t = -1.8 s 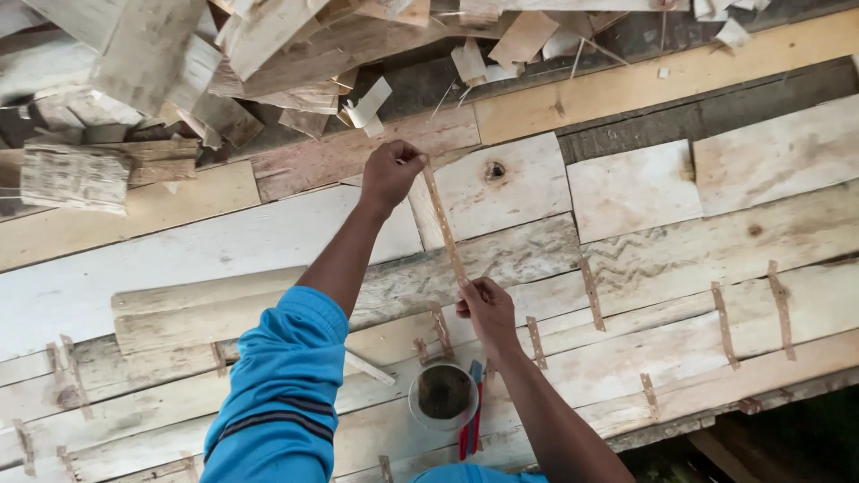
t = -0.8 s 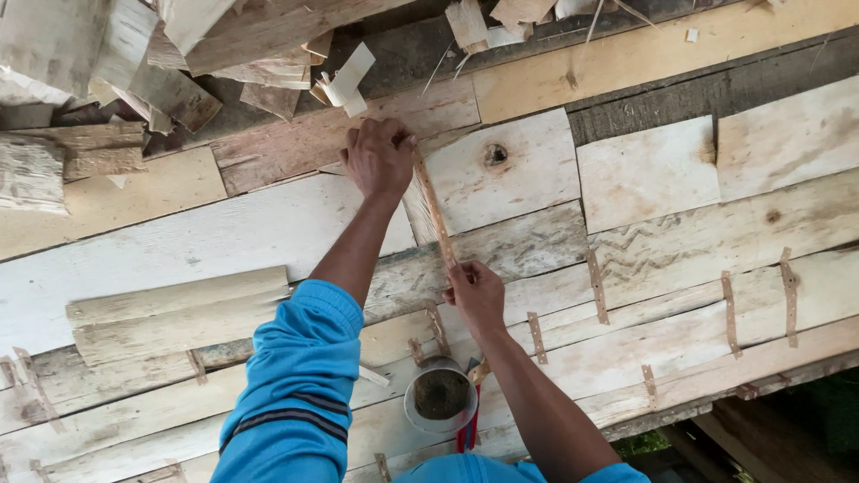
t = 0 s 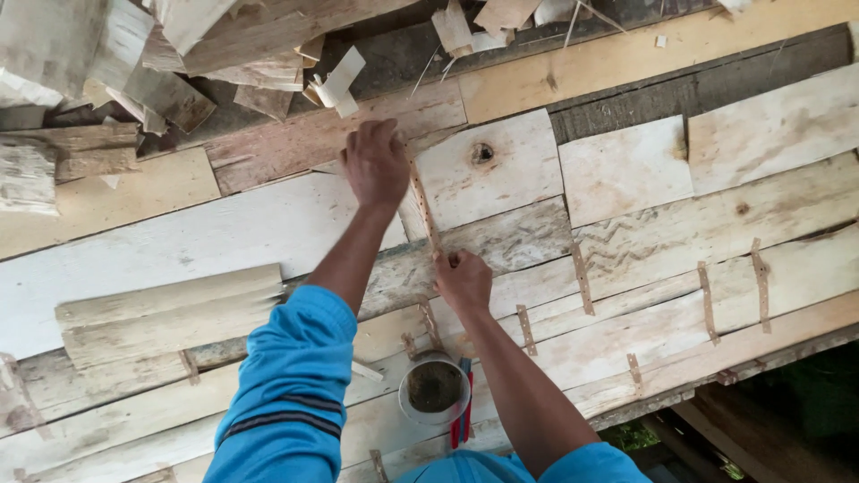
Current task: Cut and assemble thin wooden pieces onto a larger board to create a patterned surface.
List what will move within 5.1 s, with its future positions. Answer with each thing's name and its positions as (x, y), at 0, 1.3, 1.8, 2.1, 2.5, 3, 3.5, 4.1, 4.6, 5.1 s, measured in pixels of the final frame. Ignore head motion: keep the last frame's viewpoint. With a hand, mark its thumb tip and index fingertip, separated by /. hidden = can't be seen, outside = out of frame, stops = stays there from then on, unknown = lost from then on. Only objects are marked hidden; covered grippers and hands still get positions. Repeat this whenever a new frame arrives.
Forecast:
brown perforated paper tape strip: (420, 199) (429, 206) (430, 213) (431, 214) (428, 208) (425, 201) (422, 193) stops
brown perforated paper tape strip: hidden hidden hidden hidden hidden hidden (454, 317) (435, 409) (436, 448) (430, 415)
left hand: (390, 138)/(392, 124) (450, 234)/(425, 163) (441, 243)/(427, 174) (442, 242)/(428, 174) (443, 228)/(426, 173) (437, 240)/(427, 176) (457, 316)/(451, 302) (429, 414)/(425, 416) (399, 416)/(395, 413) (399, 387)/(392, 384)
right hand: (438, 257)/(439, 274) (439, 255)/(444, 270) (440, 262)/(444, 273) (450, 261)/(455, 270) (461, 265)/(469, 267) (443, 245)/(463, 251) (466, 328)/(459, 324) (448, 425)/(452, 383) (454, 461)/(452, 447) (463, 445)/(459, 440)

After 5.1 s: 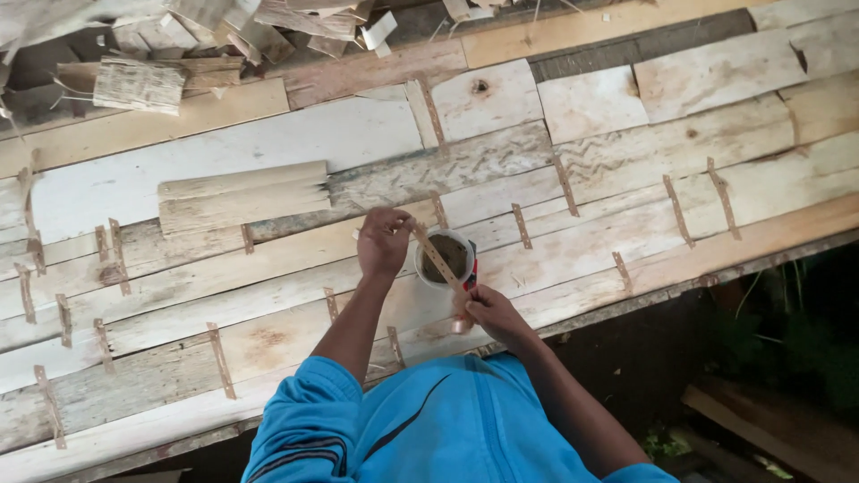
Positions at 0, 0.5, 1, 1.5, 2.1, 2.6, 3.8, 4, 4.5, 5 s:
brown perforated paper tape strip: (439, 262) (447, 271) (441, 255) (441, 261) (450, 268) (445, 250) (483, 265) (469, 245) (444, 201) (422, 131)
left hand: (414, 221)/(408, 218) (403, 207)/(399, 208) (418, 211)/(415, 207) (404, 218)/(385, 180) (449, 293)/(459, 253) (455, 315)/(459, 270) (469, 269)/(478, 264) (414, 208)/(451, 205) (415, 146)/(407, 143) (409, 83)/(401, 81)
right hand: (468, 302)/(464, 304) (478, 327)/(481, 304) (453, 286)/(454, 283) (466, 300)/(461, 304) (460, 288)/(467, 287) (456, 280)/(463, 294) (495, 265)/(489, 268) (479, 266)/(473, 273) (471, 240)/(467, 248) (438, 170)/(437, 181)

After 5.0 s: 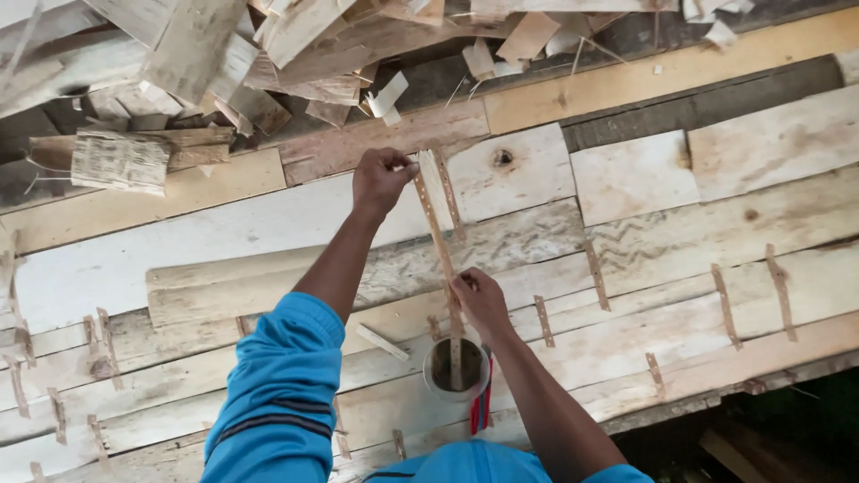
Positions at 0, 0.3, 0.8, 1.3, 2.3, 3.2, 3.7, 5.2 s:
brown perforated paper tape strip: (435, 228) (430, 200) (429, 193) (428, 194) (440, 221) (427, 180) (428, 191) (427, 189)
red utility knife: (482, 400) (482, 400) (482, 400) (482, 400) (482, 400) (482, 400) (482, 400) (465, 248)
left hand: (421, 169)/(413, 163) (413, 153)/(408, 150) (409, 149)/(405, 148) (405, 144)/(405, 142) (446, 179)/(430, 151) (442, 229)/(433, 186) (435, 266)/(439, 235) (454, 264)/(426, 227)
right hand: (452, 279)/(451, 289) (442, 249)/(443, 260) (443, 241)/(444, 256) (444, 243)/(447, 259) (444, 241)/(447, 257) (445, 242)/(448, 261) (464, 276)/(475, 275) (471, 264)/(471, 259)

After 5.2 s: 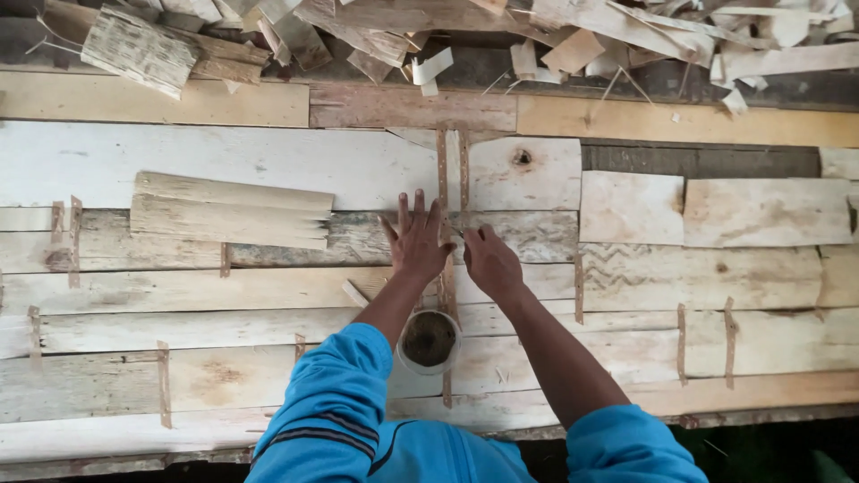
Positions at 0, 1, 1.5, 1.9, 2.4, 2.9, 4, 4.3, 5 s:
red utility knife: (462, 233) (458, 243) (452, 249) (450, 249) (448, 251) (451, 251) (498, 253) (498, 253) (472, 264)
left hand: (452, 243)/(435, 202) (427, 238)/(438, 210) (426, 237)/(437, 212) (421, 242)/(436, 216) (425, 241)/(434, 215) (424, 240)/(434, 214) (439, 236)/(435, 235) stops
right hand: (468, 246)/(469, 243) (444, 250)/(459, 255) (440, 252)/(450, 259) (439, 252)/(447, 256) (433, 252)/(442, 256) (431, 250)/(442, 259) (457, 234)/(462, 233) (460, 240)/(461, 232) (451, 251)/(460, 255)

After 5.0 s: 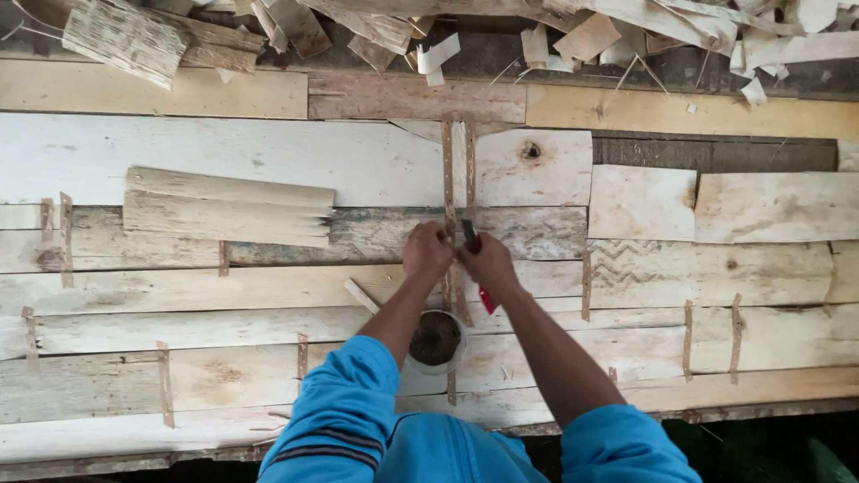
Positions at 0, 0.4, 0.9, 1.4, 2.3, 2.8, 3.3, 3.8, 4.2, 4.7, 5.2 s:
torn length of brown paper tape: hidden hidden hidden (469, 264) (454, 271) (451, 272) (457, 253) (457, 253) (457, 253) (459, 247) (454, 281)
white plastic cup with dark sponge: (435, 341) (435, 341) (435, 341) (435, 341) (435, 341) (435, 341) (435, 341) (423, 364) (383, 378) (401, 370) (436, 350)
red utility knife: (478, 266) (459, 269) (454, 269) (495, 277) (475, 221) (479, 220) (488, 230) (477, 297) (487, 283) (476, 335) (476, 335)
left hand: (445, 241)/(442, 239) (430, 240)/(453, 222) (430, 244)/(453, 223) (442, 233)/(450, 212) (436, 233)/(443, 213) (437, 235)/(443, 214) (423, 258)/(428, 243) (401, 341)/(412, 330) (356, 374)/(358, 350) (371, 353)/(374, 340) (409, 335)/(411, 326)
right hand: (457, 253)/(465, 256) (443, 275)/(460, 274) (449, 275)/(456, 279) (485, 271)/(497, 255) (456, 219)/(468, 214) (454, 220)/(465, 210) (468, 236)/(477, 232) (445, 324)/(463, 315) (467, 332)/(493, 317) (449, 286)/(469, 271) (459, 250)/(461, 230)

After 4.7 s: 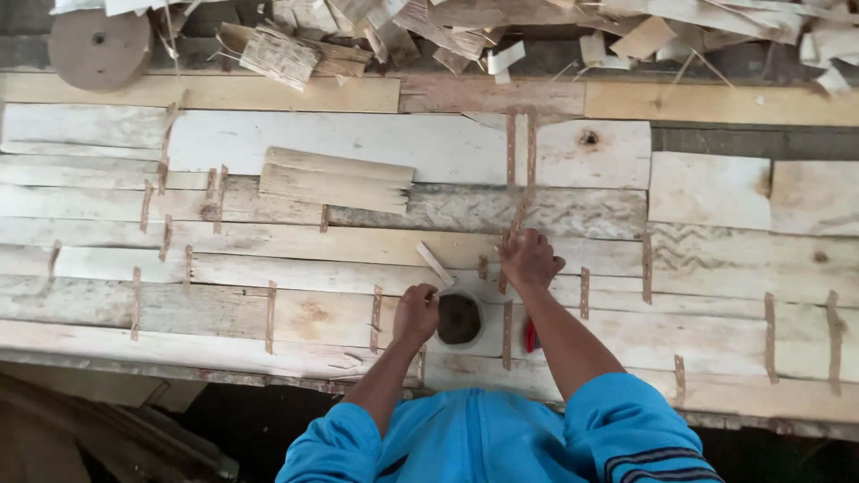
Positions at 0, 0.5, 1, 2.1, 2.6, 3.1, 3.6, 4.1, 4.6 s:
torn length of brown paper tape: (517, 221) (509, 251) (528, 276) (526, 210) stops
white plastic cup with dark sponge: (458, 319) (492, 305) (492, 297) (485, 270) stops
left hand: (432, 300)/(436, 292) (467, 289)/(469, 284) (464, 285)/(467, 279) (473, 227)/(477, 209) (509, 196)/(510, 190) (506, 189)/(511, 185) (496, 182)/(511, 188) (503, 190)/(511, 188) (503, 215)/(508, 206)
right hand: (505, 247)/(524, 236) (515, 216)/(518, 198) (525, 212)/(522, 196) (517, 229)/(525, 211) (517, 208)/(526, 187) (502, 208)/(516, 187) (511, 211)/(516, 192) (520, 211)/(519, 201) (520, 212)/(518, 204)

